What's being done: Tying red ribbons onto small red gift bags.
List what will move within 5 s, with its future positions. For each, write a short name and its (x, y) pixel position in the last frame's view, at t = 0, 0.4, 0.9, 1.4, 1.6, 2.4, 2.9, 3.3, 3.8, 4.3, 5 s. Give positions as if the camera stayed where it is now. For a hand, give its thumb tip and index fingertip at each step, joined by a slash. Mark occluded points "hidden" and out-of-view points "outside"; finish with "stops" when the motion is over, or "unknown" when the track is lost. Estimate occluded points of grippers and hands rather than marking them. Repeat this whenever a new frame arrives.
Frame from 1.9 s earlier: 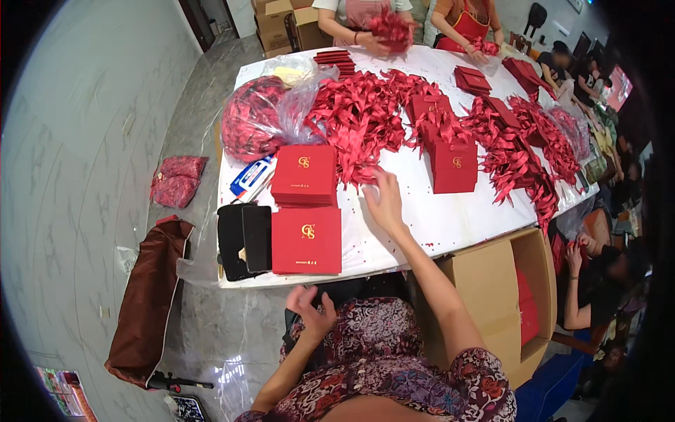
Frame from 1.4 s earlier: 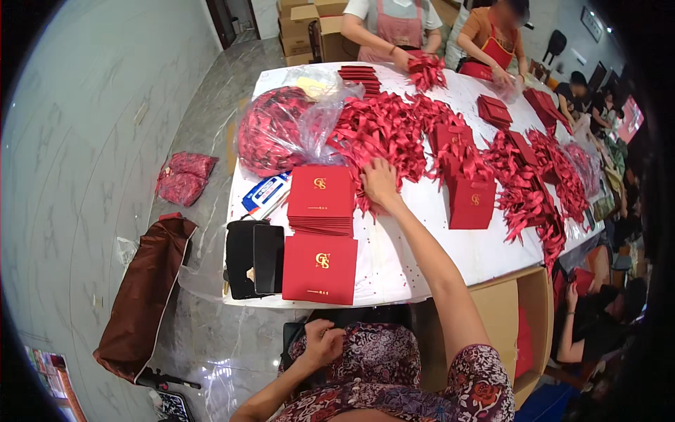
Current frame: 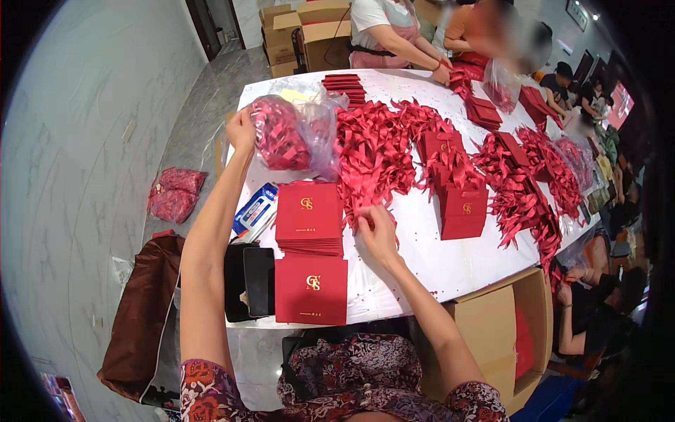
clear plastic bag of red ribbons: (290, 132) (318, 122) (314, 113) (308, 136) (293, 136) (279, 141) (278, 144) (278, 148) (278, 150) (280, 149) (276, 157)
left hand: (245, 109)/(249, 113) (259, 63)/(269, 69) (239, 28)/(244, 36) (312, 117)/(286, 100) (334, 124)/(312, 115) (248, 142)/(246, 132) (259, 152)/(256, 127) (262, 164)/(266, 138) (261, 166)/(260, 142) (263, 174)/(259, 146) (257, 254)/(260, 235)
right hand: (361, 218)/(361, 210) (361, 239)/(362, 230) (364, 240)/(366, 231) (366, 239)/(367, 230) (363, 239)/(363, 230) (361, 240)/(361, 231) (369, 231)/(368, 224) (321, 158)/(316, 134) (336, 159)/(329, 146) (345, 179)/(337, 164) (410, 235)/(406, 229)

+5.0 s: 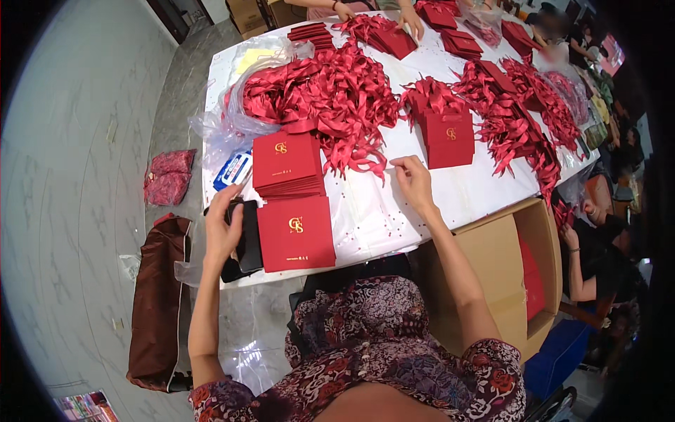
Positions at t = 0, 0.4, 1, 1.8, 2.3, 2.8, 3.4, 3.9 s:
red gift bag with gold logo: (295, 232) (295, 232) (297, 230) (294, 228) (292, 230) (374, 243) stops
red satin ribbon: hidden (363, 168) (380, 187) (383, 178) (402, 188) (418, 247) hidden hidden
left hand: (241, 206)/(240, 186) (319, 265)/(311, 228) (312, 264)/(314, 229) (288, 224)/(272, 201) (292, 216)/(275, 198) (372, 219)/(368, 212) (375, 222)/(372, 211) (377, 222)/(379, 212)
right hand: (397, 167)/(392, 162) (374, 178)/(372, 172) (333, 249)/(339, 222) (411, 176)/(420, 181) (446, 181)/(446, 182) (421, 214)/(419, 212) (387, 220)/(391, 217) (386, 217)/(390, 215)

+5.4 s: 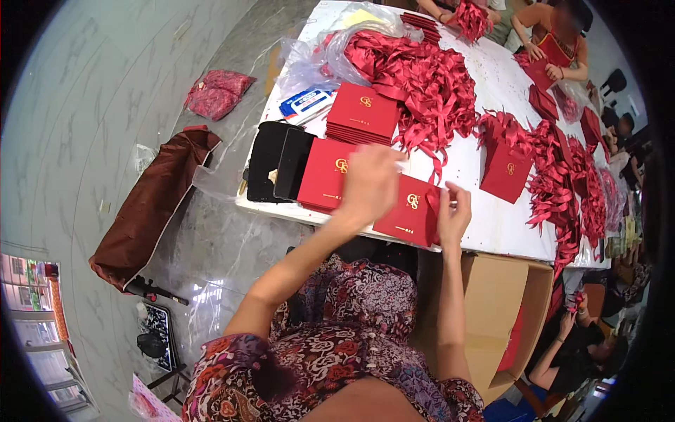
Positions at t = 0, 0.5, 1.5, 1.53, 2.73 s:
red satin ribbon: (432, 209) (428, 210) (441, 220) (440, 219) (448, 205)
left hand: (394, 167)/(400, 158) (289, 164)/(279, 157) (304, 170)/(286, 138) (306, 169)/(286, 138) (303, 175)/(276, 140)
right hand: (447, 190)/(449, 185) (422, 204)/(428, 197) (454, 216)/(457, 216) (453, 215)/(458, 216) (385, 140)/(389, 121)

